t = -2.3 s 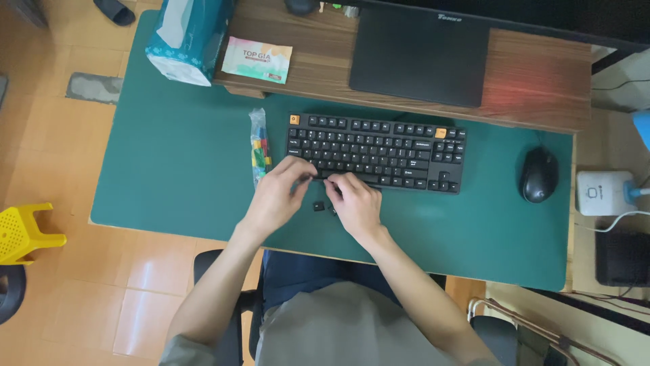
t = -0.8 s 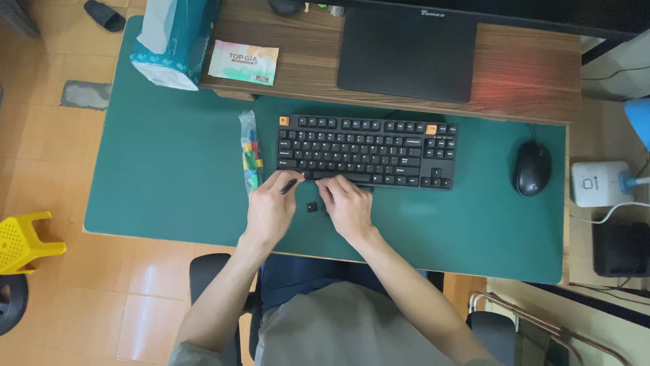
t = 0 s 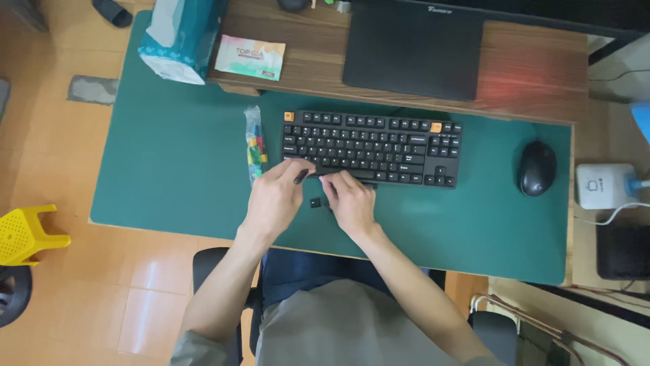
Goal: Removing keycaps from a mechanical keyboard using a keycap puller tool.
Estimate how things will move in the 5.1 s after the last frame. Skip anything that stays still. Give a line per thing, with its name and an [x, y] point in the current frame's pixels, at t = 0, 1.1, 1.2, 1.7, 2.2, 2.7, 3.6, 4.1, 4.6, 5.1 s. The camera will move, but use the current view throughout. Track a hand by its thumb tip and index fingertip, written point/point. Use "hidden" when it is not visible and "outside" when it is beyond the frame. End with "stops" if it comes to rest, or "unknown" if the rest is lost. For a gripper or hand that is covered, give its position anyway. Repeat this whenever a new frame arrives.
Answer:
black keycap puller: [302, 176] [277, 206] [274, 199] [289, 215] [281, 214] [274, 210] [227, 171] [230, 160] [291, 167] [294, 160]
small black keycap with white underside: [314, 171] [324, 178] [325, 179] [324, 181] [321, 179] [322, 182] [315, 191] stops
left hand: [300, 173]/[311, 173] [306, 190]/[306, 189] [303, 189]/[302, 187] [310, 194]/[312, 194] [304, 197]/[305, 197] [300, 196]/[297, 196] [257, 167]/[253, 163] [242, 168]/[248, 163] [289, 171]/[285, 158] [300, 170]/[281, 160]
right hand: [326, 180]/[327, 188] [326, 185]/[324, 171] [326, 186]/[323, 173] [323, 188]/[324, 177] [320, 189]/[320, 183] [322, 189]/[323, 179] [320, 191]/[317, 188] stops

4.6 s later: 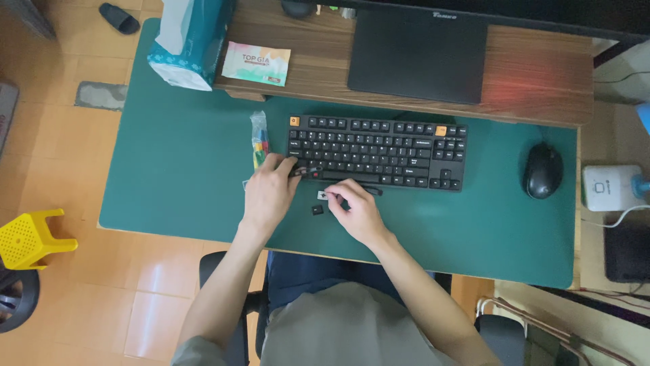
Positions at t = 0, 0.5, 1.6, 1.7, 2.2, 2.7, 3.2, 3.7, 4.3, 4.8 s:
black keycap puller: [298, 172] [300, 165] [302, 184] [303, 184] [306, 184] [305, 184] [307, 183] [307, 183] [312, 186] [315, 189]
left hand: [296, 175]/[292, 163] [307, 175]/[288, 164] [292, 172]/[297, 166] [295, 169]/[298, 166] [295, 164]/[294, 169] [297, 162]/[293, 166] [295, 167]/[294, 164] [296, 172]/[296, 164] [293, 168]/[298, 162] [298, 172]/[301, 161]

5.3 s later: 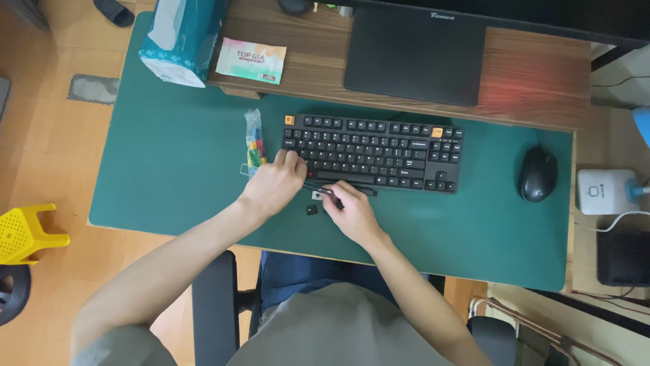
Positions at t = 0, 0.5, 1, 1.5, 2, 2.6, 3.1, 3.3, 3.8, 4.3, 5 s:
black keycap puller: [308, 186] [221, 153] [230, 169] [289, 200] [266, 177] [286, 155] [301, 180] [302, 180] [286, 167] [259, 149] [246, 177]
long black Shift keycap: hidden [265, 160] [269, 171] [289, 193] stops
left hand: [293, 168]/[294, 164] [266, 167]/[263, 153] [265, 172]/[272, 161] [281, 201]/[285, 190] [267, 179]/[268, 173] [289, 168]/[295, 154] [290, 160]/[293, 156] [291, 160]/[292, 156] [282, 160]/[285, 156] [273, 158]/[262, 154] [252, 195]/[238, 166]

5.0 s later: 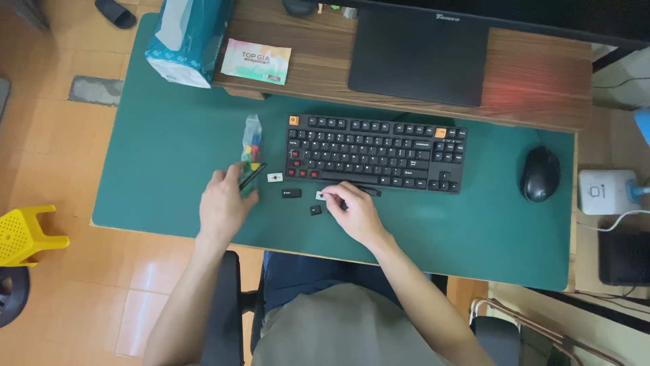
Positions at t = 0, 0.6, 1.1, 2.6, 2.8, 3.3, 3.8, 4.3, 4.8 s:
black keycap puller: [250, 178] [284, 168] [294, 159] [298, 157] [303, 157] [301, 150] hidden hidden hidden
left hand: [256, 196]/[242, 167] [292, 170]/[277, 164] [295, 161]/[293, 155] [297, 164]/[294, 143] [299, 162]/[294, 145] [294, 155]/[297, 140] [298, 149]/[292, 143] [298, 147]/[290, 144] [295, 144]/[294, 144]
right hand: [326, 196]/[323, 196] [326, 196]/[323, 195] [331, 196]/[326, 193] [344, 186]/[358, 144] [336, 182]/[354, 141] [339, 185]/[351, 133] stops

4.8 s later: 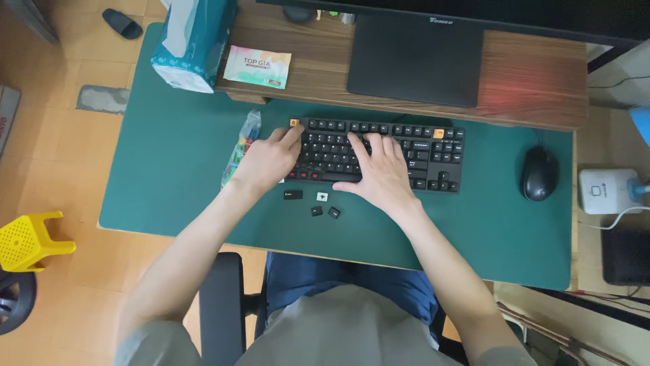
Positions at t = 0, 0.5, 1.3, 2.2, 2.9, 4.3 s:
black keycap puller: hidden hidden [268, 157] [302, 149] [278, 155] [269, 143]
left hand: [296, 145]/[295, 145] [293, 143]/[294, 141] [266, 166]/[262, 156] [291, 139]/[293, 134] [271, 164]/[270, 158] [271, 155]/[269, 146]

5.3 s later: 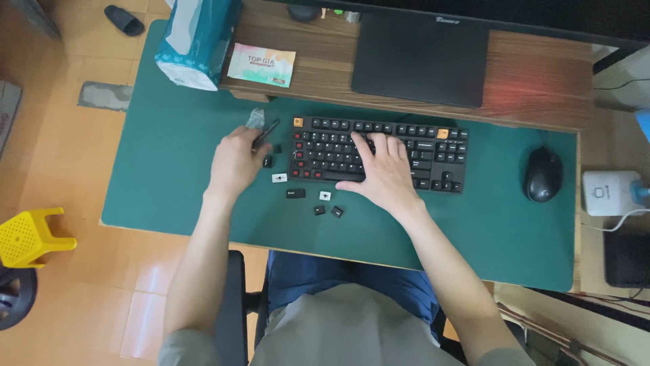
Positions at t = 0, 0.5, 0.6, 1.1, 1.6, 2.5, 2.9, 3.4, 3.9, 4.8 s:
black keycap puller: [261, 137] [276, 132] [272, 136] [245, 151] [266, 156] [294, 130] [265, 145] [272, 132] [321, 124] [283, 131]
left hand: [270, 146]/[263, 137] [280, 145]/[276, 132] [279, 150]/[273, 135] [260, 160]/[253, 154] [268, 167]/[268, 162] [293, 125]/[296, 119] [263, 150]/[264, 147] [270, 145]/[266, 142] [313, 130]/[313, 125] [274, 144]/[272, 138]
right hand: [342, 189]/[355, 136] [341, 190]/[355, 137] [341, 189]/[355, 136] [342, 189]/[355, 136] [342, 189]/[355, 136] [342, 190]/[356, 136] [341, 190]/[354, 136] [342, 189]/[356, 135] [351, 190]/[371, 160] [360, 186]/[381, 163]

